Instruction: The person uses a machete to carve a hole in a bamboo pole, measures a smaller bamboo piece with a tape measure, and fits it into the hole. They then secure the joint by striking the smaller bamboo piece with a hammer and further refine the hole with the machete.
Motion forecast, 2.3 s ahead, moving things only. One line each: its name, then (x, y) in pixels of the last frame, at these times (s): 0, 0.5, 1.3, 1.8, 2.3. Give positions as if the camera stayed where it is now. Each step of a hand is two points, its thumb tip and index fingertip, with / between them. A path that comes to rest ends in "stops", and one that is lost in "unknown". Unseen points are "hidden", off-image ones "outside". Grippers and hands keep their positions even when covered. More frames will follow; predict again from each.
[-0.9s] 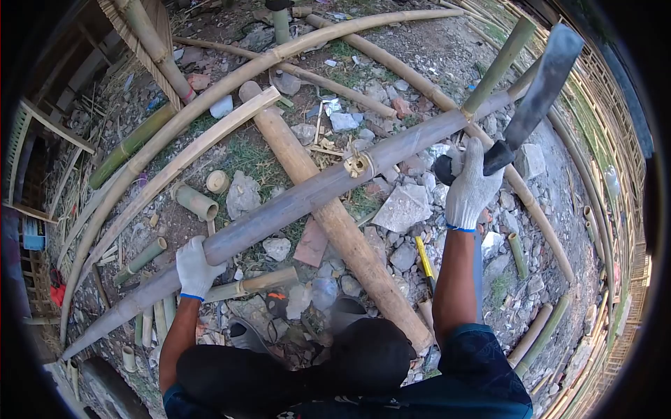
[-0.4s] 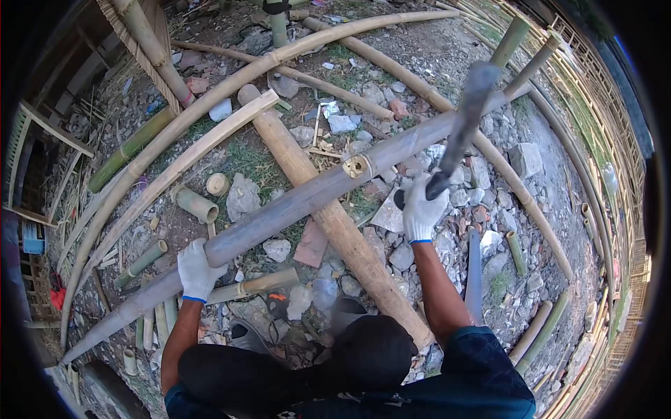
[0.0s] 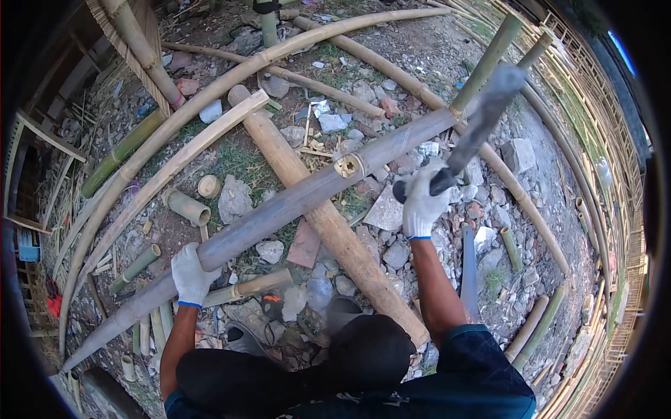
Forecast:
machete with black handle: (477, 128) (360, 167) (380, 146) (329, 160) (321, 153)
right hand: (411, 180)/(414, 180) (377, 215)/(382, 208) (383, 199)/(389, 198) (353, 220)/(364, 205) (351, 223)/(359, 212)

